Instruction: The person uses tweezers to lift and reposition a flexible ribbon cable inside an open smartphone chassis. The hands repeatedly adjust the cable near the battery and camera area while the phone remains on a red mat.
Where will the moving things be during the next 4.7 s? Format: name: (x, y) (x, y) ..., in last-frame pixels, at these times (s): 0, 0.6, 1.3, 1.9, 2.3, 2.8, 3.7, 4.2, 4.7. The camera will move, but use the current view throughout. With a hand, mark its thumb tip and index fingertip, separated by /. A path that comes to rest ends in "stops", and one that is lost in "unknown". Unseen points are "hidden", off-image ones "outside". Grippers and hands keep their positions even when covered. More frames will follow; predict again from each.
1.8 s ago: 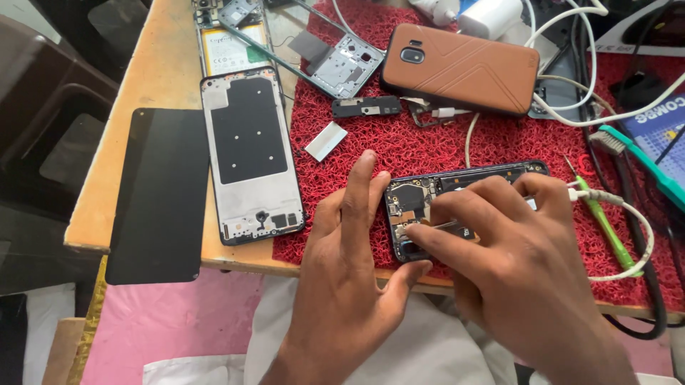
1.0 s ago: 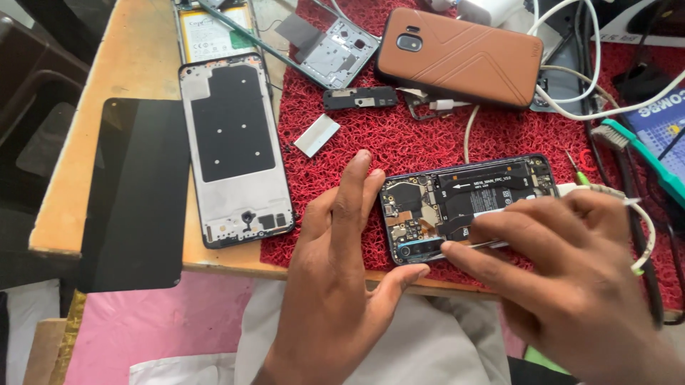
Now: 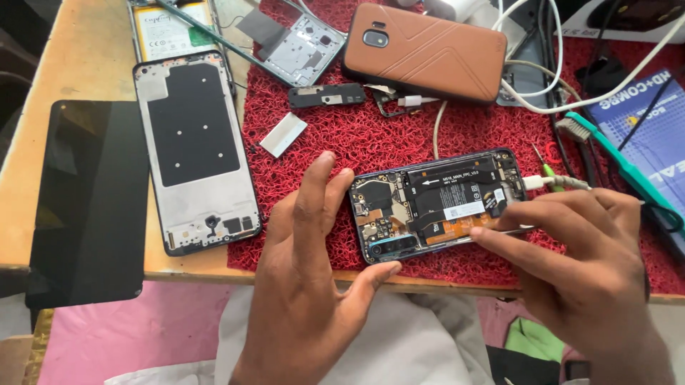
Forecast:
open blue smartphone with exposed battery: (441, 206) (439, 207) (434, 210) (434, 210) (434, 210) (432, 211) (435, 223) stops
metal tweezers: (516, 230) (500, 234) (508, 233) (520, 234) (544, 230) (549, 232) (499, 369) hidden hidden
left hand: (393, 270)/(321, 153) (390, 272)/(322, 155) (385, 270)/(320, 159) (385, 271)/(322, 161) (384, 273)/(319, 164) (387, 273)/(327, 161) outside unknown
right hand: (495, 262)/(466, 229) (479, 274)/(453, 238) (510, 261)/(487, 235) (522, 260)/(499, 232) (518, 261)/(495, 230) (533, 260)/(516, 232) (517, 384)/(504, 360) unknown

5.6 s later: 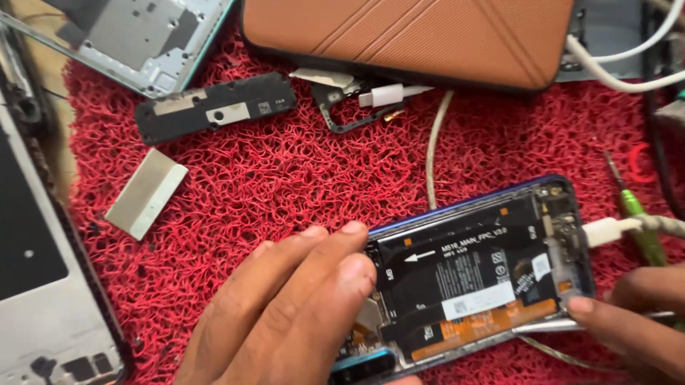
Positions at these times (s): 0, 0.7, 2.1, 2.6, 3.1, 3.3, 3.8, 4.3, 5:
open blue smartphone with exposed battery: (444, 283) (447, 288) (442, 292) (450, 290) (428, 320) stops
metal tweezers: (578, 323) (541, 318) (550, 312) (560, 301) (663, 142) outside stops
razor blade: (146, 194) (146, 194) (146, 194) (146, 194) (146, 194) (146, 194) (171, 198) (313, 270) (532, 381)
left hand: (416, 354)/(353, 259) (419, 373)/(350, 248) (417, 384)/(344, 249) (414, 376)/(346, 248) unknown
right hand: (590, 344)/(558, 309) (584, 347)/(562, 315) (542, 349)/(520, 319) (541, 305)/(528, 290) (542, 163)/(538, 93) (259, 242)/(147, 196) (233, 196)/(166, 179) (418, 313)/(389, 304) (549, 343)/(563, 348)

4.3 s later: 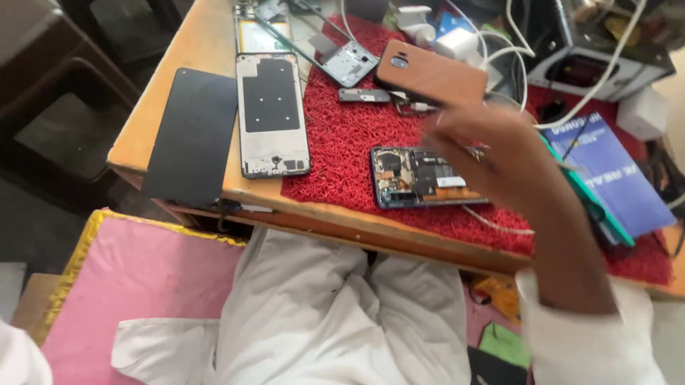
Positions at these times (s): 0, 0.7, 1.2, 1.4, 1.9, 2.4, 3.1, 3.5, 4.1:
open blue smartphone with exposed battery: (433, 176) (433, 176) (433, 176) (433, 176) (433, 176) (431, 152) (425, 153) stops
razor blade: (386, 150) (471, 205) (471, 210) (474, 219) (460, 199) (446, 181) (434, 178) (433, 181) hidden
left hand: (326, 122)/(301, 70) (337, 124)/(272, 59) unknown
right hand: (430, 148)/(422, 139) (479, 206)/(482, 195) (479, 216)/(486, 205) (493, 225)/(497, 212) (482, 214)/(463, 197) (465, 184)/(443, 176) (447, 183)/(426, 178) (444, 184)/(425, 177) (454, 197)/(437, 184)

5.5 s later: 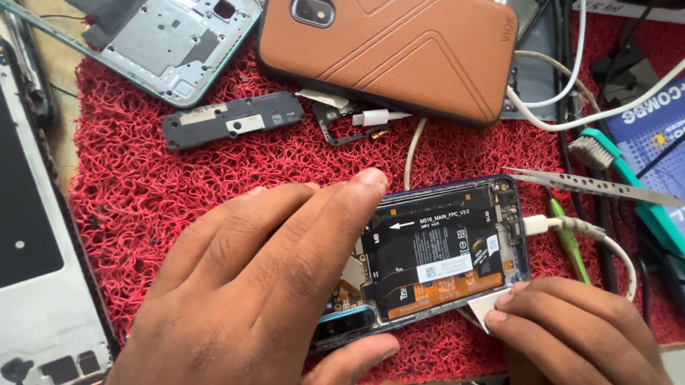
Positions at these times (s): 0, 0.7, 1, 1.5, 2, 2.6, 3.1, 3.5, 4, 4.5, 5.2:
razor blade: (487, 308) (474, 315) (458, 319) (468, 315) (470, 316) (473, 313) (477, 309) (456, 318) (468, 312) (455, 324) (457, 320)
left hand: (399, 354)/(367, 186) (389, 350)/(355, 181) (395, 351)/(360, 179) (390, 350)/(353, 179) (390, 355)/(356, 179) (398, 352)/(356, 174) (395, 356)/(355, 171) (400, 359)/(356, 172) (398, 363)/(365, 173) (403, 362)/(366, 170) (396, 362)/(361, 171)
right hand: (492, 333)/(491, 315) (475, 339)/(467, 321) (475, 341)/(463, 323) (465, 349)/(462, 328) (465, 347)/(461, 328) (473, 350)/(470, 326) (469, 352)/(467, 321) (466, 339)/(466, 320) (473, 333)/(473, 312) (471, 342)/(469, 320) (463, 351)/(459, 325)

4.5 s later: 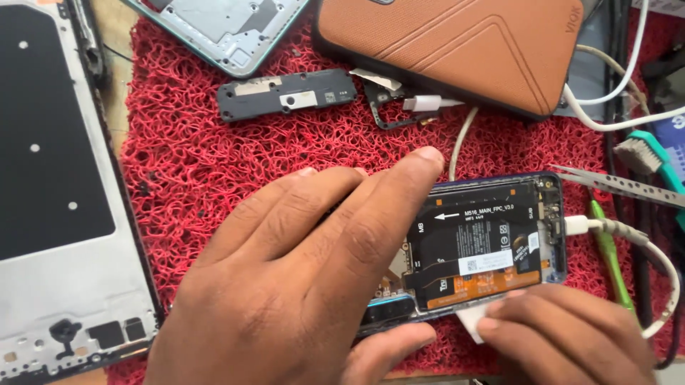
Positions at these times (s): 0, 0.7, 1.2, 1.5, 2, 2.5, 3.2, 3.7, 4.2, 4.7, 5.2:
open blue smartphone with exposed battery: (443, 251) (443, 251) (445, 252) (446, 251) (447, 252) (456, 269) (454, 295) (467, 293) (498, 250) (423, 257) (403, 237)
razor blade: (474, 320) (476, 316) (481, 312) (473, 320) (466, 317) (558, 332) (563, 298) (608, 262) (567, 239) (536, 218) (512, 197)
white charging cable with taped end: (649, 244) (649, 244) (649, 244) (649, 244) (649, 244) (649, 244) (649, 244) (649, 244) (649, 244) (635, 217) (581, 160)
left hand: (437, 352)/(423, 154) (429, 352)/(417, 155) (430, 352)/(413, 158) (440, 352)/(412, 161) (437, 351)/(408, 160) (442, 358)/(416, 230) (399, 331)/(398, 306) (441, 383)/(411, 302) (539, 262)/(454, 168) (449, 150)/(446, 190) (416, 132)/(412, 99)
right hand: (489, 339)/(490, 317) (480, 347)/(479, 321) (480, 350)/(481, 327) (473, 343)/(474, 328) (470, 344)/(473, 326) (570, 328)/(587, 307) (578, 297)/(584, 279) (630, 260)/(625, 238) (578, 239)/(576, 213) (545, 219)/(539, 189) (522, 197)/(514, 166)

